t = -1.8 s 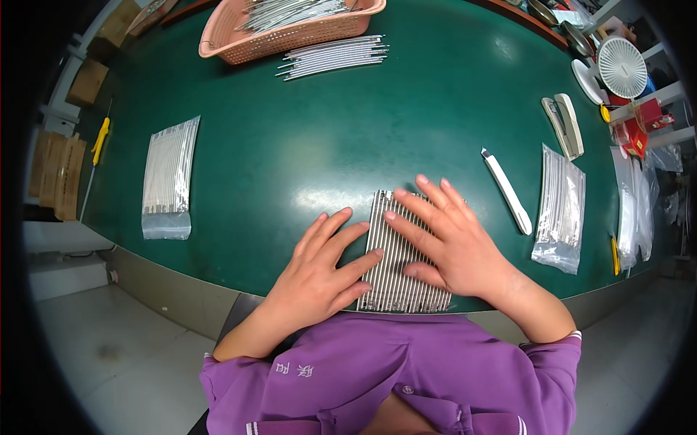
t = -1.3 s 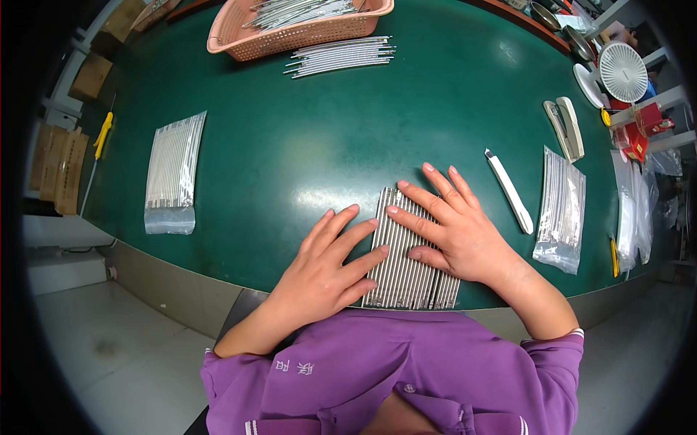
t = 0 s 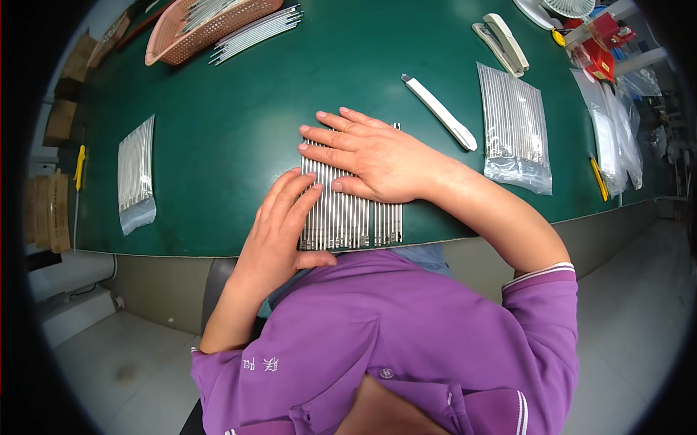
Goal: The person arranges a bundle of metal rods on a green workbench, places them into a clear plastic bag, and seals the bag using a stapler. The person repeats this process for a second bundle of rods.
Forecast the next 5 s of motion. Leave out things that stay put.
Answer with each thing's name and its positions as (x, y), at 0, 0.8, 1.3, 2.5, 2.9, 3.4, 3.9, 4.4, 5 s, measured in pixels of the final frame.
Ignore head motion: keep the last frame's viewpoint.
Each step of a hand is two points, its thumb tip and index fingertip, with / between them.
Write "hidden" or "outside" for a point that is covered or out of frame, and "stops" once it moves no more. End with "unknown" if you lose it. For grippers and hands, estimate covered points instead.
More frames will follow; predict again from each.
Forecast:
bundle of thin metal rods: (351, 187) (364, 188) (363, 188) (368, 186) (363, 187) (350, 187) hidden hidden (365, 186)
left hand: (333, 263)/(320, 189) (370, 252)/(365, 189) (367, 249)/(348, 188) (340, 257)/(324, 199) (293, 236)/(275, 200) (253, 208)/(251, 195) (258, 213)/(259, 206) (256, 211)/(258, 206) (271, 217)/(270, 205)
right hand: (333, 186)/(307, 148) (361, 169)/(343, 123) (359, 167)/(339, 124) (369, 197)/(333, 158) (357, 205)/(320, 172) (333, 206)/(296, 171) unknown

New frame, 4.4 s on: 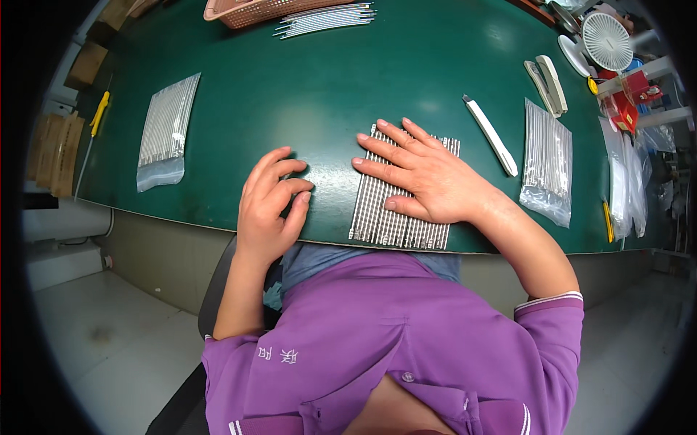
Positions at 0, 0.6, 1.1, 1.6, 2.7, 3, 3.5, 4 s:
bundle of thin metal rods: hidden (416, 190) (425, 192) (427, 193) (416, 189) (413, 188) (404, 187) (397, 186)
left hand: (300, 193)/(305, 189) (316, 202)/(319, 190) (375, 216)/(386, 182) (379, 217)/(389, 185) (343, 201)/(355, 179) (313, 183)/(320, 164) (301, 178)/(307, 168) (301, 176)/(307, 170)

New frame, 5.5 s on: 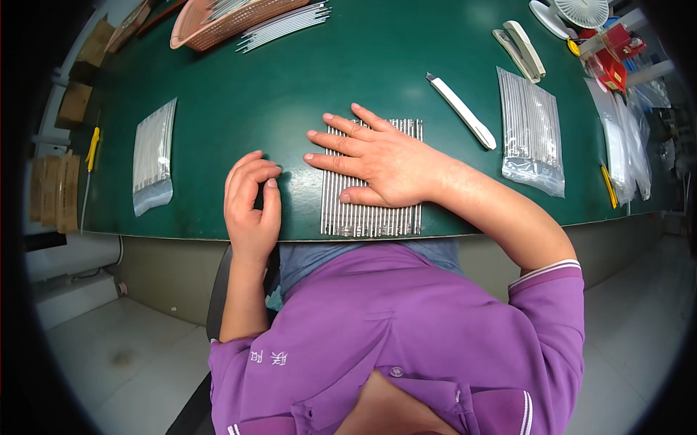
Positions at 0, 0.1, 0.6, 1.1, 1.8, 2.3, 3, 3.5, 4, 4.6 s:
bundle of thin metal rods: (372, 177) (373, 177) (376, 176) (379, 176) (381, 176) (387, 179) (338, 132) (333, 134) (342, 66) (353, 60)
left hand: (268, 180)/(275, 173) (267, 181)/(276, 172) (266, 180)/(275, 173) (266, 181)/(275, 174) (271, 182)/(276, 174) (355, 218)/(337, 177) (325, 158)/(320, 118) (316, 156)/(326, 120) (369, 122)/(377, 45) (376, 76)/(378, 47)
right hand: (341, 196)/(310, 158) (343, 196)/(312, 159) (348, 197)/(317, 157) (354, 198)/(323, 158) (364, 199)/(333, 158) (448, 193)/(405, 170) (359, 137)/(344, 122) (353, 147)/(340, 130) (321, 100)/(314, 76) (331, 100)/(329, 70)

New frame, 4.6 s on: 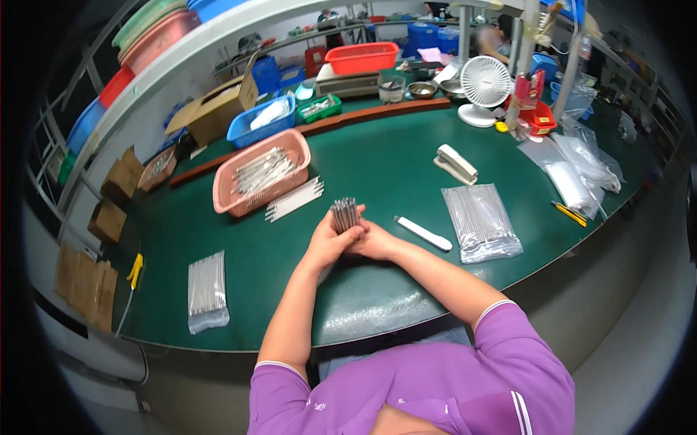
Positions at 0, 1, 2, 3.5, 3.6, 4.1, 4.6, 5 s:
bundle of thin metal rods: (346, 221) (350, 222) (352, 223) (359, 226) (359, 226) (359, 230) (363, 222) (365, 221)
left hand: (361, 229)/(359, 209) (361, 222)/(357, 210) (357, 216)/(356, 203) (362, 222)/(363, 211) (360, 221)/(363, 211) (362, 225)/(367, 221) (365, 221)/(363, 211) (362, 218)/(364, 212)
right hand: (338, 250)/(333, 229) (354, 214)/(348, 208) (353, 211)/(349, 203) (356, 210)/(355, 204) (356, 209)/(355, 204) (354, 216)/(352, 211) (358, 208)/(358, 203) (359, 208)/(357, 202)

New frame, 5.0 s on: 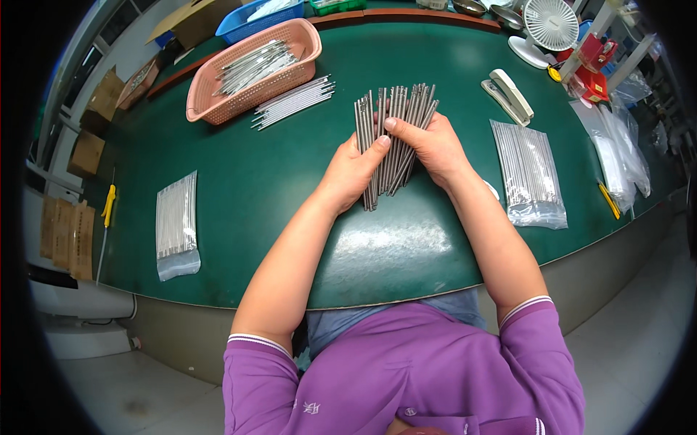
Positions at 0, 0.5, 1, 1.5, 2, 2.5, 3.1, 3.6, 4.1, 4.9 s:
left hand: (387, 136)/(388, 128) (392, 142)/(393, 132) (389, 139)/(391, 131) (346, 118)/(360, 121) (366, 131)/(371, 134) (382, 135)/(390, 131) (386, 139)/(399, 137) (390, 142)/(399, 139) (387, 140)/(401, 139) (384, 140)/(401, 141)

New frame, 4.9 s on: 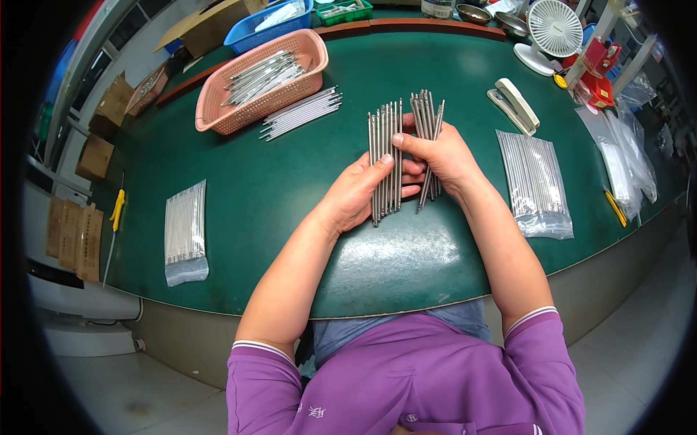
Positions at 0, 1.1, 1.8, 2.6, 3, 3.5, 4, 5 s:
bundle of thin metal rods: (400, 157) (385, 161) (380, 212) (382, 180) (381, 169) (373, 165) (380, 155) (388, 161)
left hand: (390, 153)/(407, 153) (410, 195)/(406, 161) (397, 181)/(407, 215) (415, 188)/(400, 132) (399, 171)/(393, 142) (396, 163)/(392, 142) stops
right hand: (395, 138)/(394, 126) (361, 175)/(363, 154) (389, 185)/(367, 169) (364, 209)/(351, 182) (365, 212)/(362, 170) (403, 190)/(404, 152) (388, 150)/(381, 131) (391, 151)/(385, 141)

